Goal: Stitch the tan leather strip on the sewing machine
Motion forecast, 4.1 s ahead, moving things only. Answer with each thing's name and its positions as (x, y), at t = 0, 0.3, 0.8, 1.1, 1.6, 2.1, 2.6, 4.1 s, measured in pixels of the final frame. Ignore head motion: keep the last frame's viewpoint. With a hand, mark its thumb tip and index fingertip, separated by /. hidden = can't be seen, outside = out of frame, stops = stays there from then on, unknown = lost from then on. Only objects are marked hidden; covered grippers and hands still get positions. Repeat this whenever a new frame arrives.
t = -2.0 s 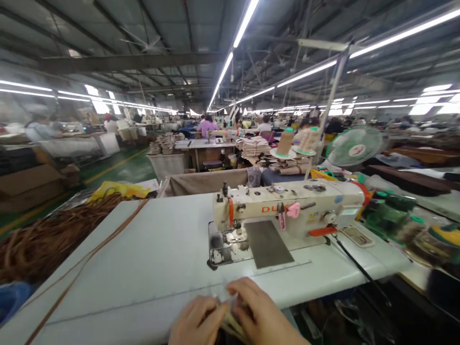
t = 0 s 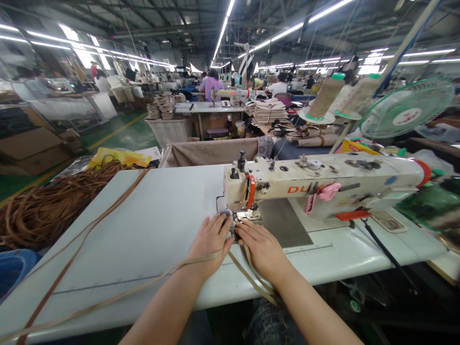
left hand: (229, 237)/(232, 219) (227, 235)/(233, 222) (226, 234)/(233, 220) (226, 233)/(234, 219) (227, 234)/(228, 218) (228, 236)/(226, 219) (227, 237)/(226, 220) (220, 236)/(220, 223)
right hand: (241, 240)/(235, 228) (240, 239)/(234, 226) (238, 237)/(233, 223) (239, 237)/(232, 223) (238, 243)/(233, 233) (242, 252)/(236, 241) stops

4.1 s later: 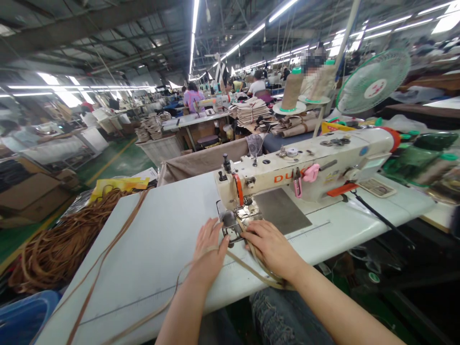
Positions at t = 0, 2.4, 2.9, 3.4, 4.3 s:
tan leather strip: (240, 261) (266, 260) (264, 267) (260, 264) (258, 252)

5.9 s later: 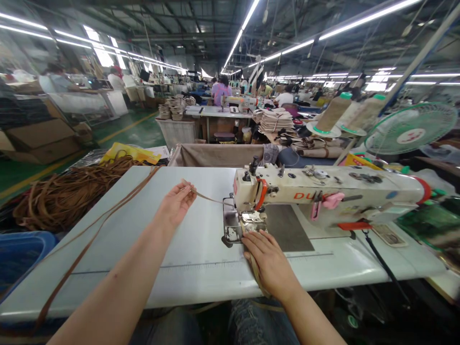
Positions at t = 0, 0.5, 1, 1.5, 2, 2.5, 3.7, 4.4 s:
tan leather strip: (253, 265) (251, 257) (247, 246) (247, 248) (245, 240) (248, 249) (248, 255) (248, 254)
left hand: (191, 187)/(189, 184) (197, 232)/(196, 224) (207, 257)/(202, 232) (208, 265)/(204, 237) (211, 278)/(210, 250) (225, 275)/(219, 264) (197, 245)/(196, 244) (197, 246)/(195, 244)
right hand: (247, 252)/(240, 240) (247, 251)/(240, 239) (246, 251)/(240, 239) (253, 250)/(241, 240) (252, 266)/(239, 265) (225, 299)/(226, 304) (250, 296)/(250, 293) (249, 294)/(253, 286)

